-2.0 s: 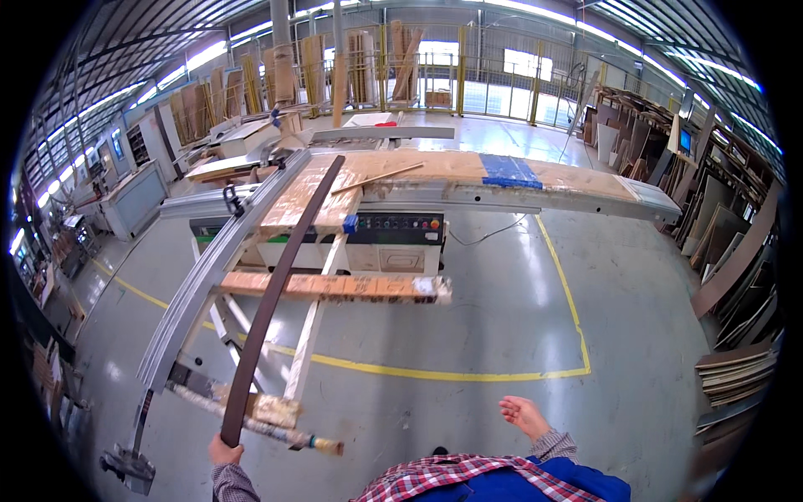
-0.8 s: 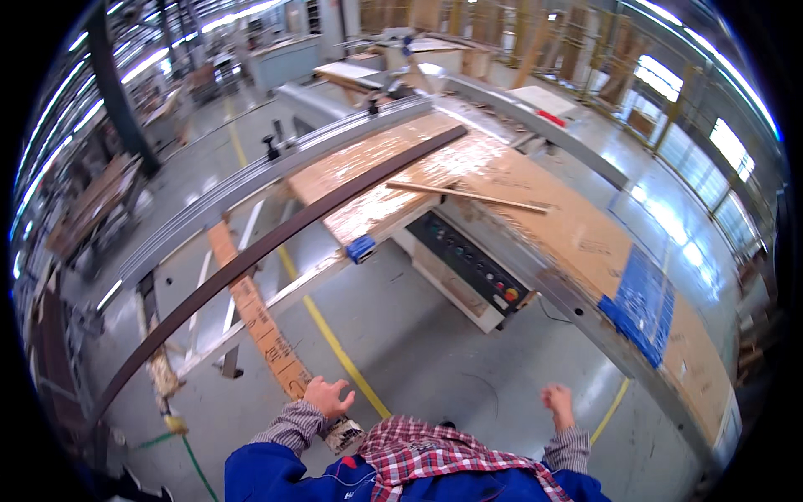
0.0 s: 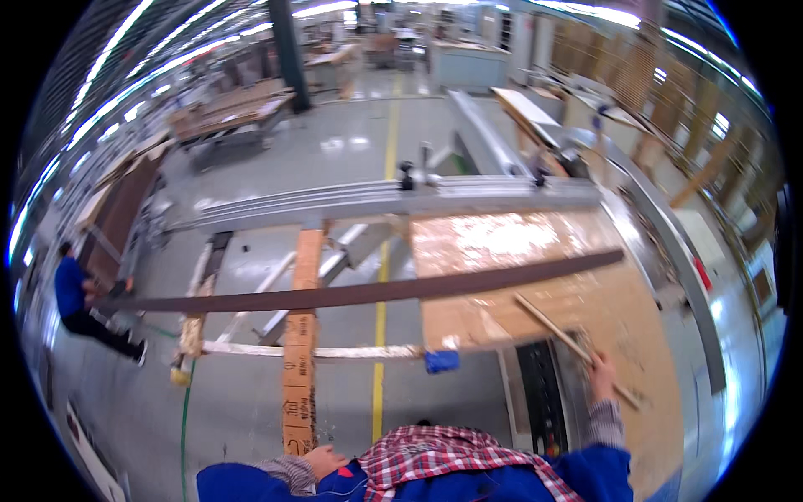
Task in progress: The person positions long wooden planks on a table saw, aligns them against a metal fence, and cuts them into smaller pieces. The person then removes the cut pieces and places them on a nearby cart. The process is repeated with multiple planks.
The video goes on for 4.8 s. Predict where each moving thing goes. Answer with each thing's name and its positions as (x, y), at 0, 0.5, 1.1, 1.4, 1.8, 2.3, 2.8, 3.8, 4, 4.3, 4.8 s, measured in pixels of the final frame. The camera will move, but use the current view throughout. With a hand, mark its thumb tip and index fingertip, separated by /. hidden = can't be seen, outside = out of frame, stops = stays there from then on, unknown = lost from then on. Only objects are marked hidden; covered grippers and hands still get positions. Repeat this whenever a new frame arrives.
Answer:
long dark brown plank: (345, 296) (322, 293) (342, 270) (345, 262) (344, 265) (338, 261) (334, 256) (340, 242) (335, 245) (428, 244) (489, 236)
thin wooden push stick: (577, 349) hidden hidden hidden hidden hidden hidden hidden hidden hidden (625, 384)
left hand: (339, 468)/(344, 458) (357, 309)/(356, 283) (366, 288)/(372, 273) (371, 280)/(376, 268) (380, 288)/(389, 270) (377, 287)/(387, 272) (375, 286)/(386, 265) (377, 269)/(388, 250) (370, 274)/(382, 254) (376, 262)/(386, 250) (349, 255)/(357, 239)
right hand: (592, 368)/(595, 356) (626, 336)/(636, 317) (540, 268)/(543, 243) (540, 268)/(545, 247) (550, 287)/(558, 264) (548, 299)/(554, 282) (548, 298)/(556, 278) (550, 288)/(557, 269) (544, 286)/(551, 267) (540, 283)/(548, 269) (518, 251)/(524, 228)

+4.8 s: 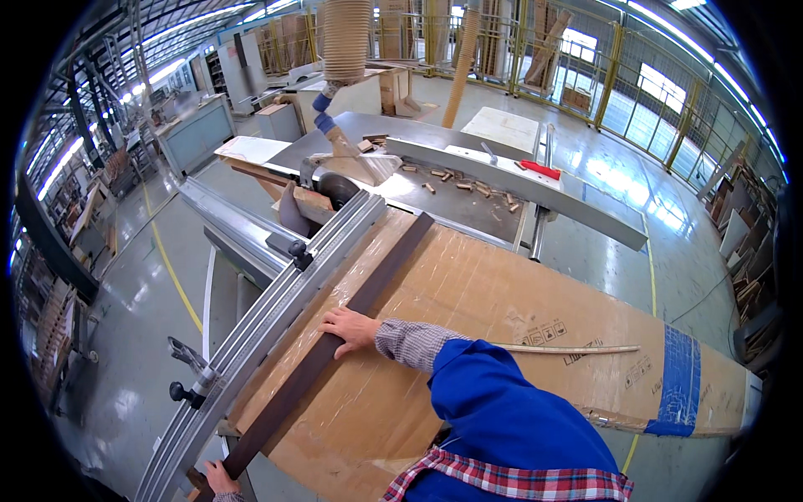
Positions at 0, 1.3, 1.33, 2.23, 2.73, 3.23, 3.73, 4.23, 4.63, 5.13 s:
long dark brown plank: (299, 383) (281, 352) (278, 354) (262, 369) (270, 364) (275, 356) stops
cardboard-covered sliding saw table with metal fence: (383, 351) (383, 351) (383, 351) (383, 351) (364, 348) stops
left hand: (231, 480)/(220, 464) (211, 465)/(198, 446) (211, 466)/(197, 447) (241, 423)/(200, 409) (241, 435)/(199, 420) (239, 432)/(195, 420) stops
right hand: (337, 356)/(321, 329) (304, 334)/(296, 314) (303, 335)/(295, 315) (307, 328)/(298, 311) (309, 330)/(281, 307) stops

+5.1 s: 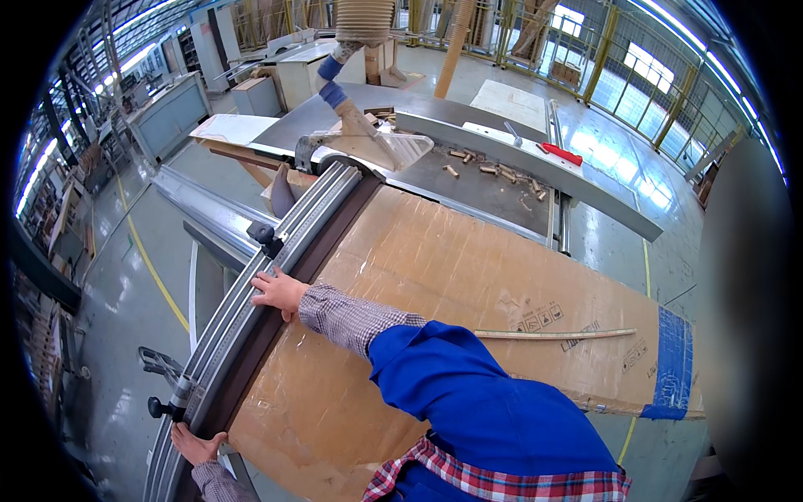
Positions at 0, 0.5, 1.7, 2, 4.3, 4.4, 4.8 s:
long dark brown plank: (251, 354) (249, 356) (194, 479) outside hidden hidden hidden
cardboard-covered sliding saw table with metal fence: (356, 336) (353, 337) (360, 368) (360, 384) (386, 456) stops
left hand: (224, 436)/(180, 425) (223, 437)/(181, 423) (236, 433)/(191, 422) (193, 465)/(185, 483) unknown
right hand: (290, 319)/(255, 303) (290, 317)/(257, 301) (267, 387)/(243, 366) (274, 399)/(259, 371) unknown

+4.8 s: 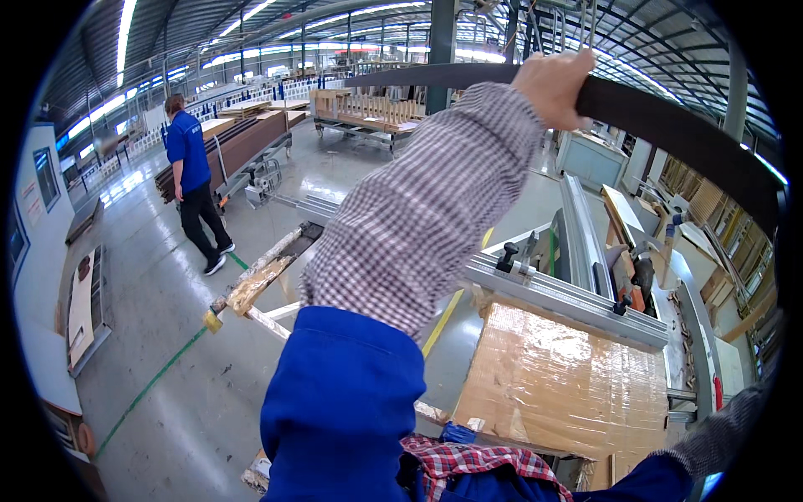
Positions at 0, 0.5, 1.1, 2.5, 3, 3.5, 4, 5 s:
long dark brown plank: (590, 98) (438, 228) (438, 298) (498, 328) (495, 326) (489, 318) (408, 303) (523, 359)
cardboard-covered sliding saw table with metal fence: (565, 383) (565, 383) (565, 383) (565, 383) (565, 383) (565, 383) (565, 383) (598, 428)
left hand: (581, 117)/(584, 71) (392, 217)/(410, 193) (337, 253)/(346, 245) (348, 265)/(354, 254) (372, 276)/(375, 263) (371, 276)/(372, 261) (463, 346)/(465, 300) (425, 338)/(441, 297)

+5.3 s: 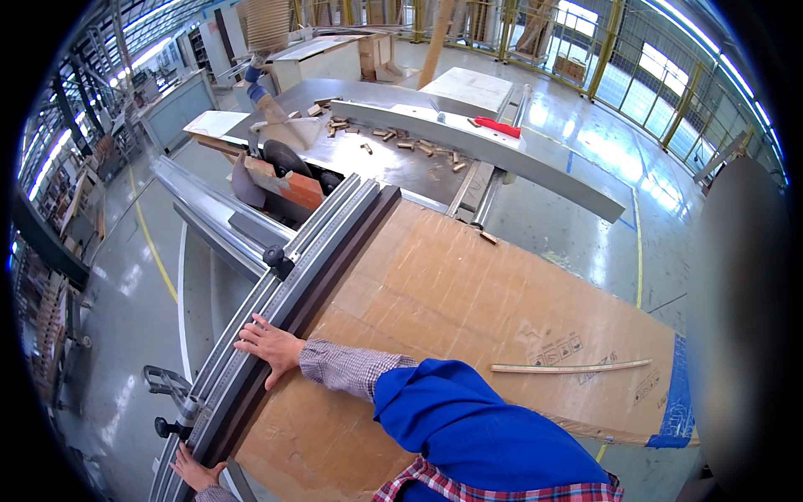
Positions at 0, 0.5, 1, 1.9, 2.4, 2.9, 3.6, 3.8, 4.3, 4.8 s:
long dark brown plank: (252, 383) (239, 378) (216, 364) (195, 339) (190, 335) (190, 328) (188, 323) (187, 320) (182, 316) (174, 314)
cardboard-covered sliding saw table with metal fence: (370, 349) (357, 346) (335, 341) (309, 325) (300, 321) (297, 316) (292, 313) (291, 312) (286, 308) (281, 307)
left hand: (226, 473)/(178, 447) (218, 459)/(170, 437) (198, 444)/(154, 421) (181, 422)/(141, 401) (175, 415)/(138, 393) (172, 411)/(136, 389) (167, 406)/(132, 383) (165, 403)/(131, 381) (162, 400)/(128, 378) (158, 397)/(125, 373)
right hand: (271, 390)/(236, 343) (258, 380)/(228, 333) (235, 365)/(207, 318) (215, 346)/(191, 300) (209, 338)/(186, 294) (206, 334)/(185, 291) (201, 329)/(181, 286) (199, 327)/(179, 285) (194, 323)/(176, 282) (190, 320)/(172, 278)

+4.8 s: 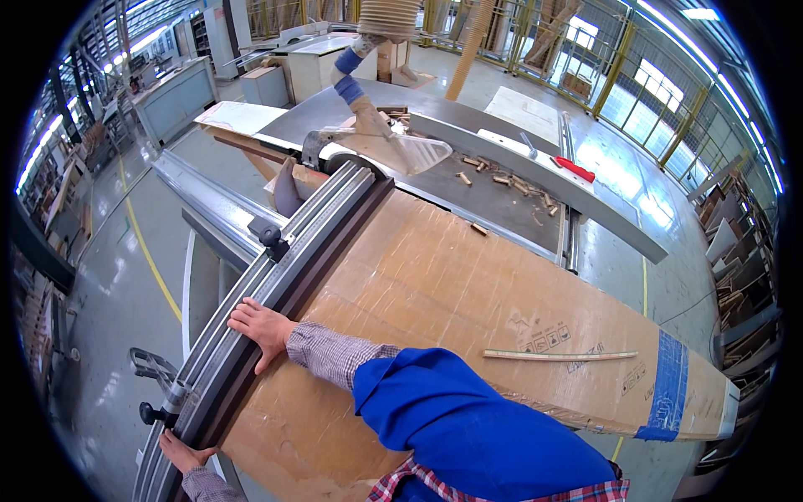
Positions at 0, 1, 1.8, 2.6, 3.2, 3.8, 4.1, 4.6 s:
long dark brown plank: (241, 368) (244, 352) (265, 367) outside stops
thin wooden push stick: (561, 356) (561, 356) (547, 335) (529, 262) (465, 331) (533, 345) (530, 337) (530, 337)
cardboard-covered sliding saw table with metal fence: (358, 341) (364, 350) (385, 360) (424, 386) (397, 439) (415, 434) stops
left hand: (213, 453)/(165, 432) (207, 448)/(157, 424) (225, 463)/(173, 440) (396, 497)/outside outside outside outside outside
right hand: (261, 371)/(230, 322) (480, 354)/(483, 323) (556, 351)/(556, 342) (508, 263)/(503, 261) (482, 348)/(471, 334) (491, 362)/(486, 339) (553, 342)/(557, 327) (541, 333)/(543, 315)

